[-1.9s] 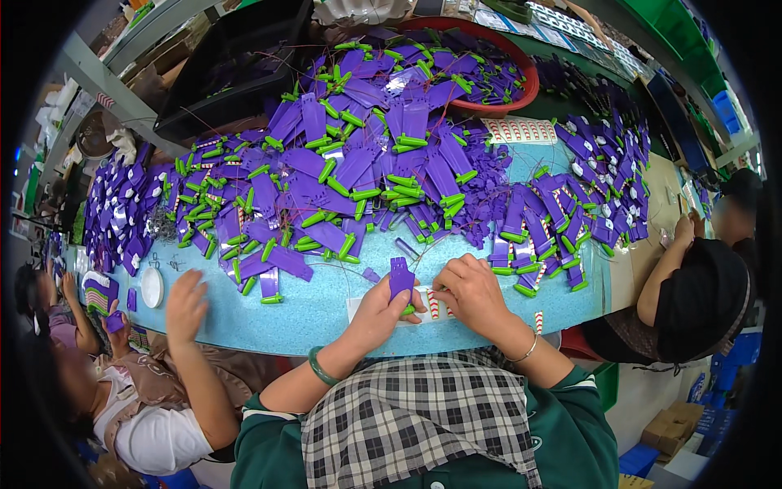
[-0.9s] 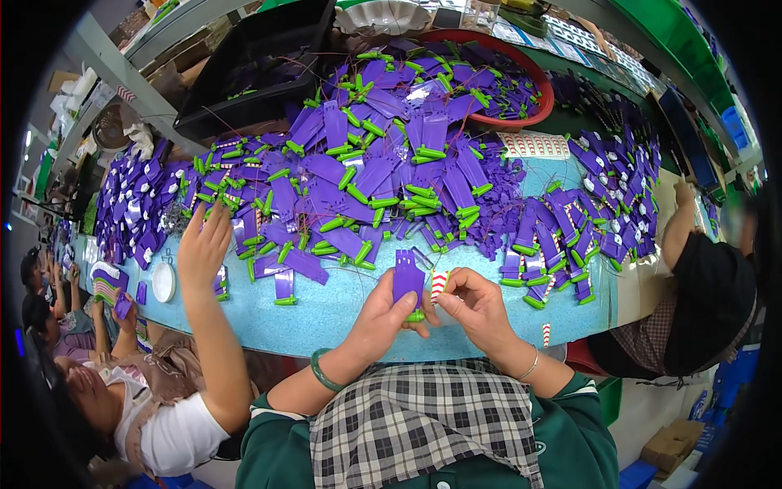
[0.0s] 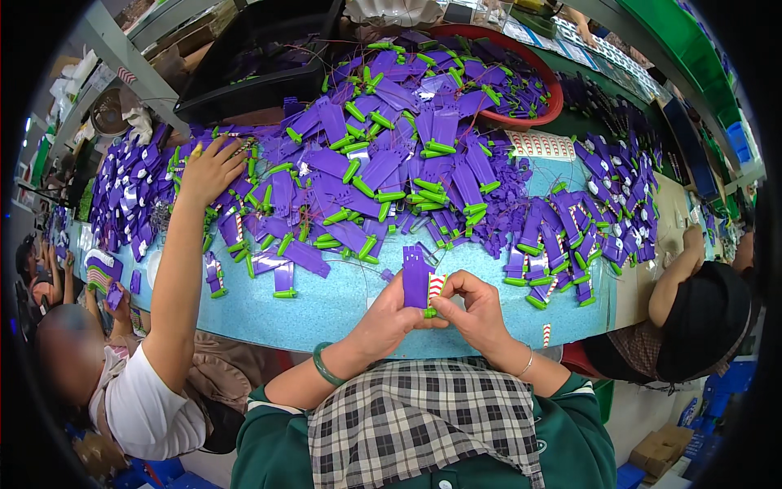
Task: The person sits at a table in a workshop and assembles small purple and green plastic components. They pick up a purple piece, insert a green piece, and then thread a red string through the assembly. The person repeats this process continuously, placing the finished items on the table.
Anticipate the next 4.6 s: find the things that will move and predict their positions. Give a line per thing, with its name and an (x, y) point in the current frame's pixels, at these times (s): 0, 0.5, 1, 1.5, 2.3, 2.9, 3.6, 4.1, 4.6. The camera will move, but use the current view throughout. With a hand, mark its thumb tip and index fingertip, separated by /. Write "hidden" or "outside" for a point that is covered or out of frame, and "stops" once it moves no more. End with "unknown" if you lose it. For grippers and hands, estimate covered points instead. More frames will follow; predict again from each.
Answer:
purple plastic wing with green tip: (415, 280) (423, 292) (437, 305) (424, 299) (438, 322) (482, 266) (448, 289) (420, 308) (380, 262)
red and white chevron sticker: (436, 287) (442, 296) (424, 312) (432, 286) (470, 271) (493, 262) (461, 288) (429, 313) hidden
left hand: (428, 304)/(435, 273) (437, 311)/(443, 295) (435, 293)/(451, 319) (421, 303)/(421, 303) (421, 325)/(428, 328) (424, 270)/(430, 257) (425, 293)/(427, 276) (437, 322)/(435, 311) (391, 273)/(388, 262)
right hand: (432, 301)/(440, 297) (438, 302)/(451, 306) (422, 318)/(421, 292) (455, 284)/(438, 270) (430, 311)/(437, 337) (480, 278)/(475, 261) (466, 306)/(459, 283) (449, 324)/(445, 300) (499, 255)/(504, 253)

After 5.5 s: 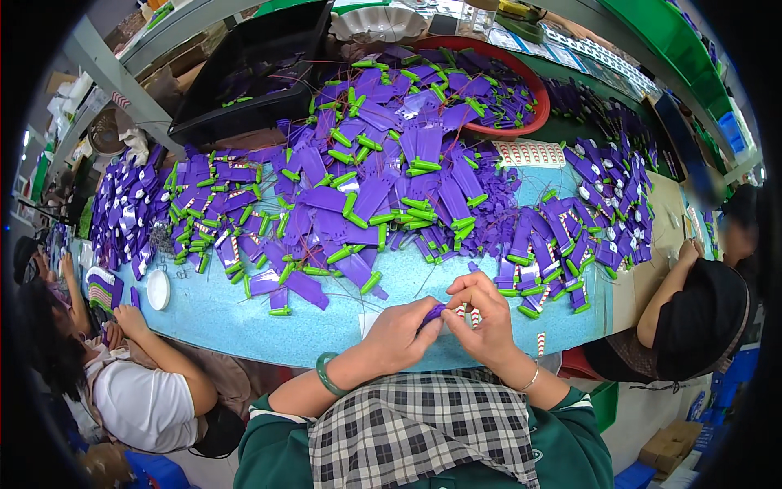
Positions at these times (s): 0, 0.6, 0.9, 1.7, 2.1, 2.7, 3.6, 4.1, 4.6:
purple plastic wing with green tip: (430, 318) (517, 285) (537, 292) (535, 300) stops
purple plastic wing with green tip: hidden hidden hidden (422, 303) (420, 302) (416, 287) (420, 297) (426, 310) (438, 327)
red and white chevron sticker: (461, 313) (461, 313) (461, 313) (453, 324) (452, 309) (438, 292) (439, 300) (437, 319) (442, 342)
left hand: (438, 323)/(435, 318) (387, 258)/(386, 235) (313, 206)/(321, 194) (436, 309)/(437, 300) (438, 316)/(438, 315) (422, 303)/(430, 276) (435, 316)/(439, 293) (425, 310)/(443, 320) (434, 326)/(436, 327)
right hand: (443, 313)/(453, 306) (527, 250)/(527, 250) (530, 252)/(534, 237) (456, 315)/(461, 307) (459, 306)/(464, 287) (433, 307)/(438, 304) (436, 309)/(448, 310) (426, 325)/(430, 295) (456, 300)/(432, 294)

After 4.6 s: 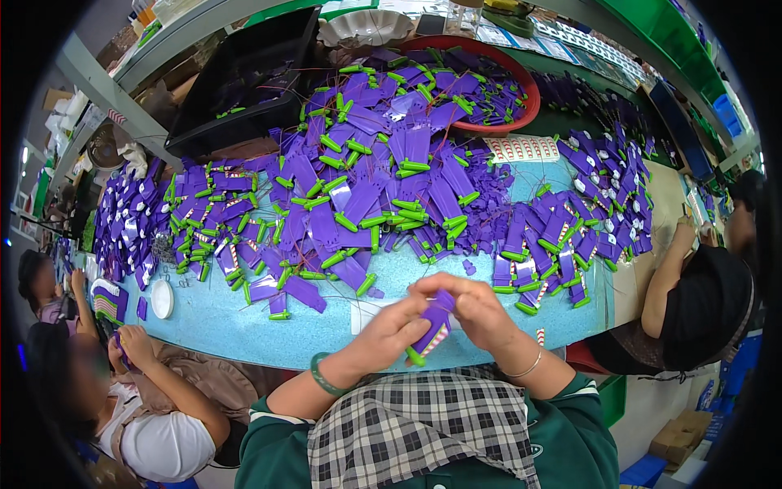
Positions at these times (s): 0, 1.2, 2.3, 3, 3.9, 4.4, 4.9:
purple plastic wing with green tip: (433, 325) (431, 332) (436, 292) (416, 321) (412, 295) (427, 315) (424, 303)
red and white chevron sticker: (436, 340) (443, 324) (455, 293) (430, 323) hidden hidden hidden
small purple plastic clip: hidden hidden hidden hidden (456, 295) (437, 307) (428, 294)
left hand: (429, 324)/(432, 325) (414, 341)/(421, 335) (411, 298)/(410, 280) (428, 331)/(426, 318) (418, 304)/(422, 295) (436, 319)/(431, 319) (428, 302)/(432, 311)
right hand: (450, 298)/(426, 293) (452, 349)/(455, 365) (452, 308)/(447, 283) (445, 340)/(433, 315) (461, 289)/(455, 284) (437, 307)/(444, 302) (433, 301)/(437, 279)

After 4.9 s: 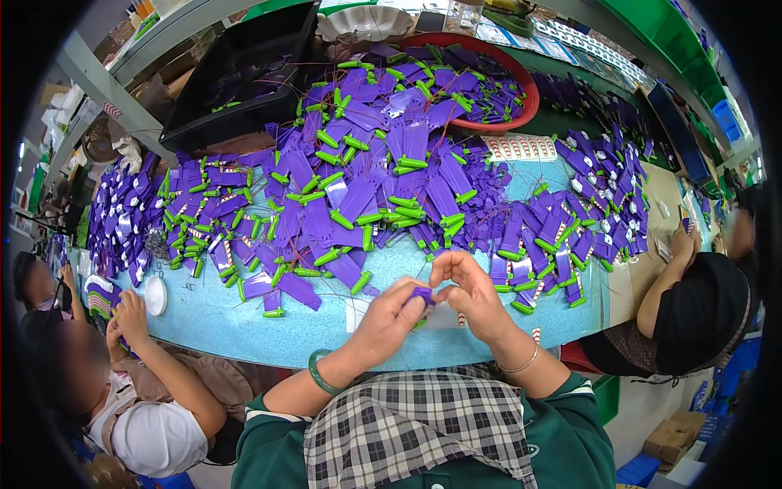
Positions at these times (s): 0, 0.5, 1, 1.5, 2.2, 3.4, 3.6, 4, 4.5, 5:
purple plastic wing with green tip: (420, 302) (428, 301) (526, 250) stops
purple plastic wing with green tip: hidden hidden hidden (412, 288) (407, 292) (419, 297) (421, 307) (431, 328) (425, 316) (434, 333)
red and white chevron sticker: (462, 319) (462, 319) (462, 319) (451, 313) (439, 294) (440, 302) (431, 318) (424, 329) (443, 317) (448, 315)
left hand: (424, 301)/(428, 309) (433, 305)/(431, 299) (357, 207)/(350, 192) (416, 297)/(420, 282) (423, 300)/(425, 290) (433, 315)/(440, 298) (417, 299)/(439, 313) (439, 314)/(443, 336) (415, 322)/(419, 330) (418, 336)/(424, 338)
right hand: (429, 299)/(434, 277) (455, 294)/(462, 277) (512, 257)/(521, 240) (454, 307)/(451, 303) (436, 304)/(439, 295) (434, 309)/(448, 302) (420, 321)/(429, 291) (437, 307)/(422, 304) (432, 294)/(438, 304) (435, 329)/(440, 350)

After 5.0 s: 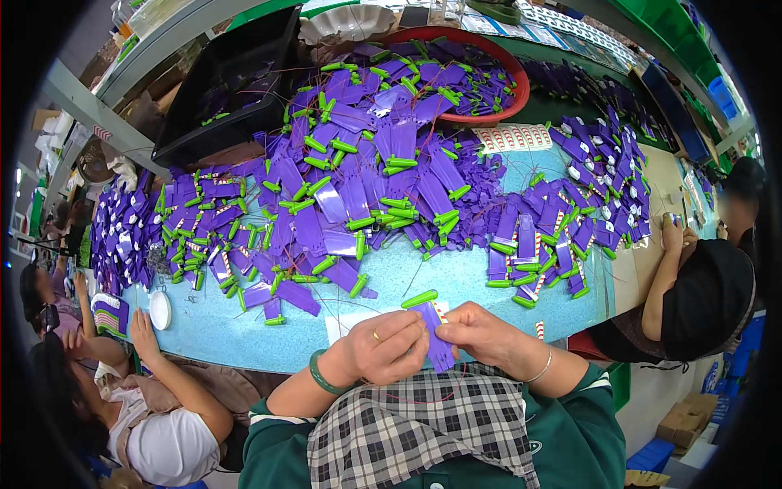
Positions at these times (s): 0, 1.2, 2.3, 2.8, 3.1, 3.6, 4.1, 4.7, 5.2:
purple plastic wing with green tip: (433, 334) (438, 283) (408, 301) (395, 304) (325, 273) (367, 280) (368, 283) (403, 292) (424, 313)
red and white chevron sticker: (442, 317) hidden (420, 294) (375, 282) (344, 273) (382, 285) (382, 289) hidden hidden
small purple plastic clip: hidden hidden hidden hidden hidden hidden (484, 245) (450, 296) (432, 305)
left hand: (417, 337)/(422, 339) (425, 315)/(429, 298) (426, 313)/(425, 302) (400, 317)/(399, 311) (334, 270)/(340, 258) (369, 276)/(380, 269) (372, 279)/(381, 272) (408, 293)/(416, 289) (433, 319)/(428, 314)
right hand: (433, 329)/(440, 350) (444, 301)/(435, 286) (433, 326)/(430, 299) (469, 276)/(476, 271) (483, 250)/(489, 242) (485, 249)/(489, 239) (487, 256)/(485, 248) (455, 296)/(452, 287) (435, 306)/(444, 300)

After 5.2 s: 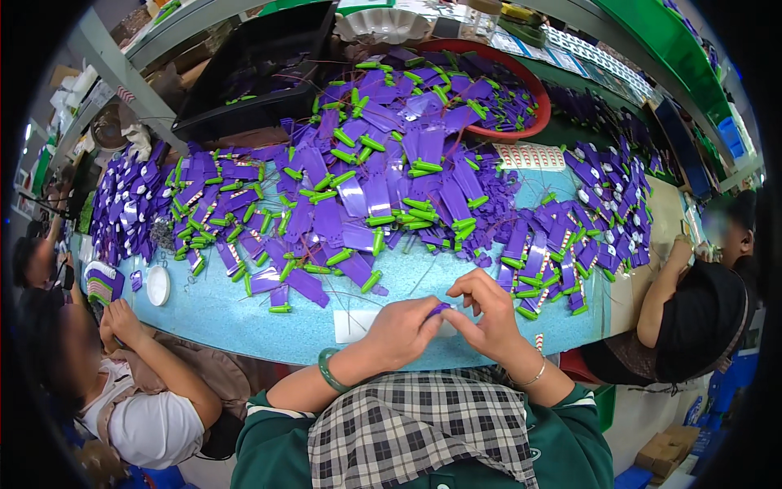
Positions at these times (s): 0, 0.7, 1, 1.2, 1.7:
purple plastic wing with green tip: hidden hidden (318, 211) (350, 257) (391, 284)
white sticker backing sheet: (393, 325) (393, 325) (393, 325) (395, 322) (425, 320)
left hand: (441, 321)/(436, 317) (327, 223)/(344, 206) (323, 213)/(329, 202) (353, 261)/(365, 250) (390, 284)/(406, 270)
right hand: (445, 308)/(455, 304) (554, 241)/(560, 230) (462, 324)/(462, 304) (443, 330)/(441, 306) (457, 325)/(457, 315)

